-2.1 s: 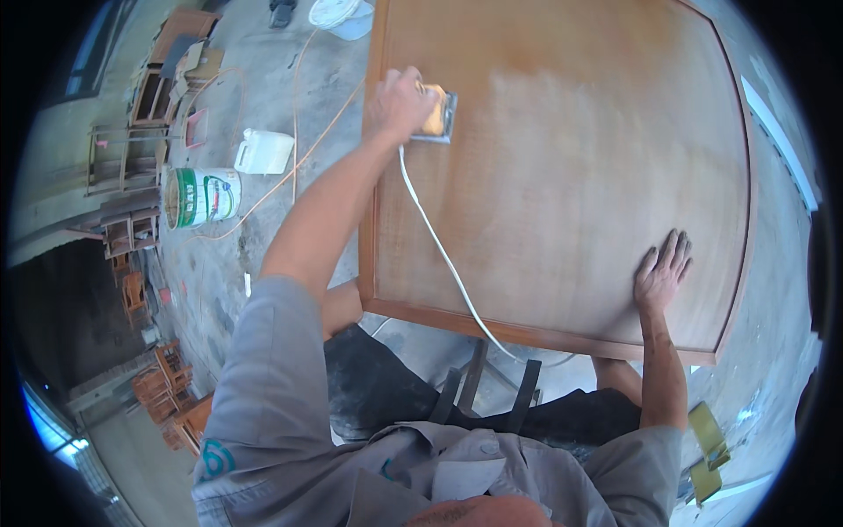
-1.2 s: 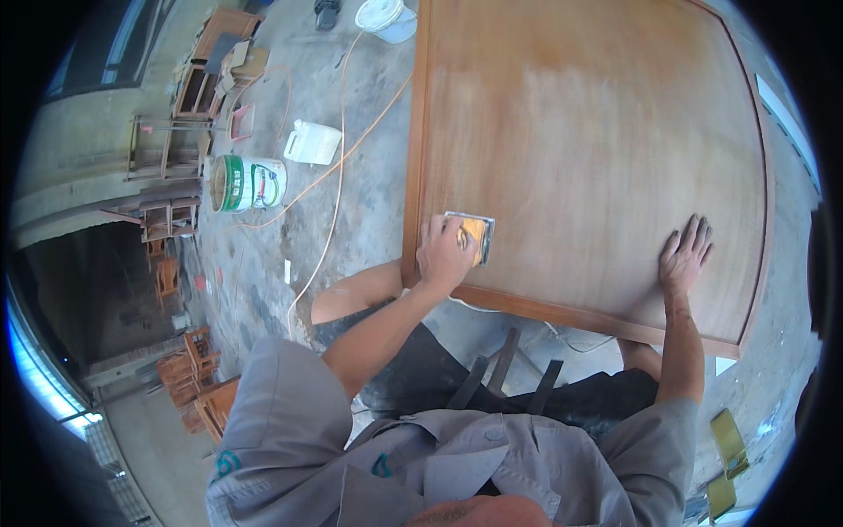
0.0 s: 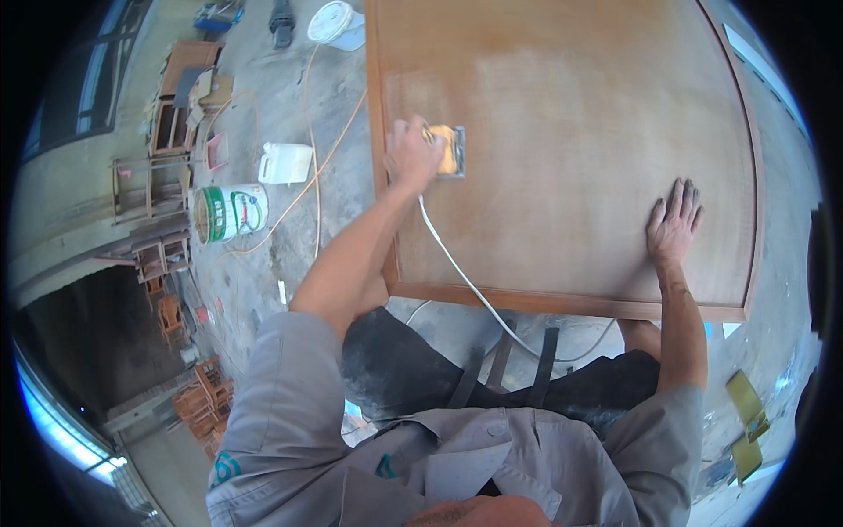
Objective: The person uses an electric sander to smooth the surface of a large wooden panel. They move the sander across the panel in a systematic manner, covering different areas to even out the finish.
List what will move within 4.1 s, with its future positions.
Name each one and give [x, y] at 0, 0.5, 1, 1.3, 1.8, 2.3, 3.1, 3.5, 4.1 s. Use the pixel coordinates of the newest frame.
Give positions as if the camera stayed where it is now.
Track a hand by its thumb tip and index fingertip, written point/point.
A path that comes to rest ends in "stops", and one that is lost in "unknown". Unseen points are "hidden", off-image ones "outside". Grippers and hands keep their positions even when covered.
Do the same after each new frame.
yellow corded electric sander: [443, 150] [447, 219] [455, 192] [456, 239] [451, 129] [439, 90] [463, 194] [466, 108] [470, 165]
left hand: [438, 140]/[425, 127] [445, 215]/[434, 203] [454, 183]/[442, 174] [456, 239]/[448, 227] [450, 118]/[438, 105] [436, 75]/[420, 66] [461, 189]/[451, 176] [464, 93]/[450, 81] [469, 157]/[455, 142]

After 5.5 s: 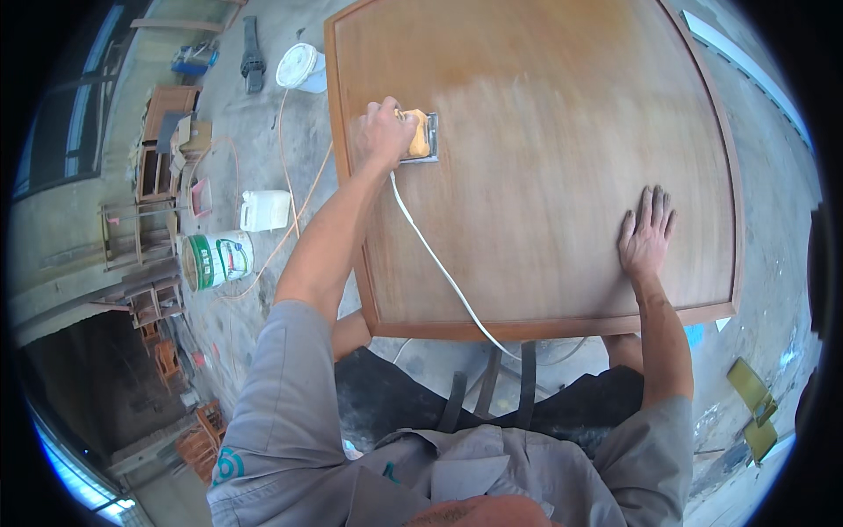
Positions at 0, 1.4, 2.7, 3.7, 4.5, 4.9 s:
yellow corded electric sander: [415, 136] [448, 236] [468, 254] [453, 219] [416, 117] [455, 225]
left hand: [412, 120]/[399, 111] [445, 232]/[435, 220] [467, 250]/[458, 240] [451, 209]/[440, 198] [412, 97]/[396, 94] [451, 217]/[440, 204]

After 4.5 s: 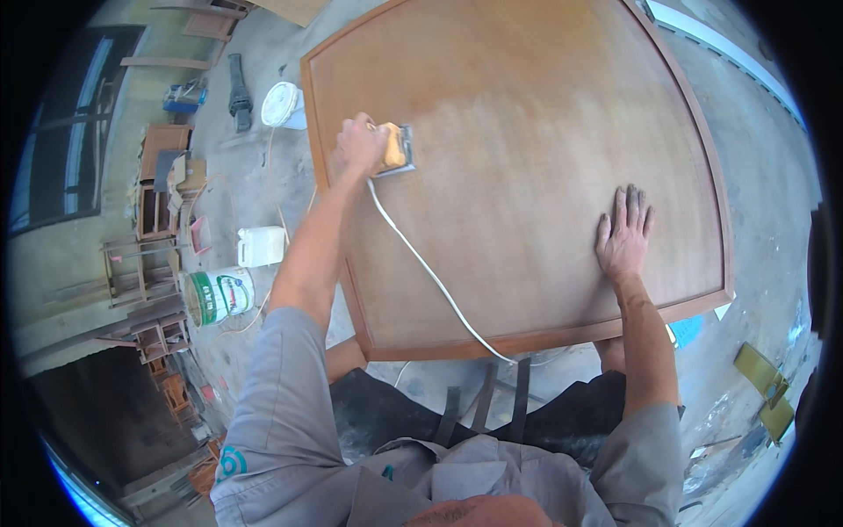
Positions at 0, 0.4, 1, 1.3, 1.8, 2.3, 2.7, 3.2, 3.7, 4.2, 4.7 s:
yellow corded electric sander: [391, 148] [435, 249] [409, 183] [434, 255] [431, 172] [453, 232] [497, 202] [601, 233] [687, 238] [693, 174] [659, 81]
left hand: [385, 129]/[370, 127] [431, 242]/[420, 230] [407, 172]/[394, 163] [431, 252]/[421, 240] [431, 161]/[416, 149] [453, 225]/[438, 212] [482, 165]/[472, 167] [446, 206]/[425, 192] [436, 205]/[411, 188] [439, 188]/[417, 166] [436, 193]/[415, 169]

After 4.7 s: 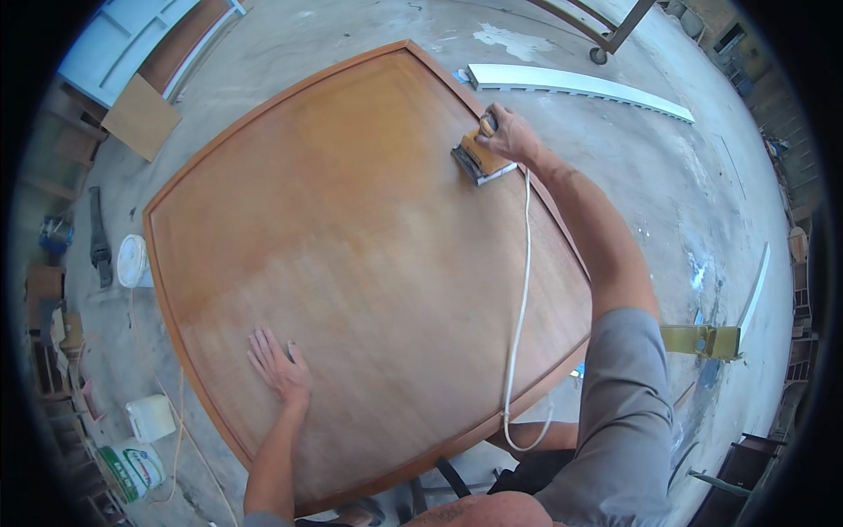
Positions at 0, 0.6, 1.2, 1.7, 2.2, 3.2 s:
yellow corded electric sander: [483, 153] [491, 164] [475, 147] [497, 174] [471, 143] [463, 131]
right hand: [479, 138]/[488, 115] [489, 148]/[499, 123] [472, 129]/[483, 108] [498, 162]/[507, 137] [466, 127]/[476, 104] [458, 118]/[470, 98]

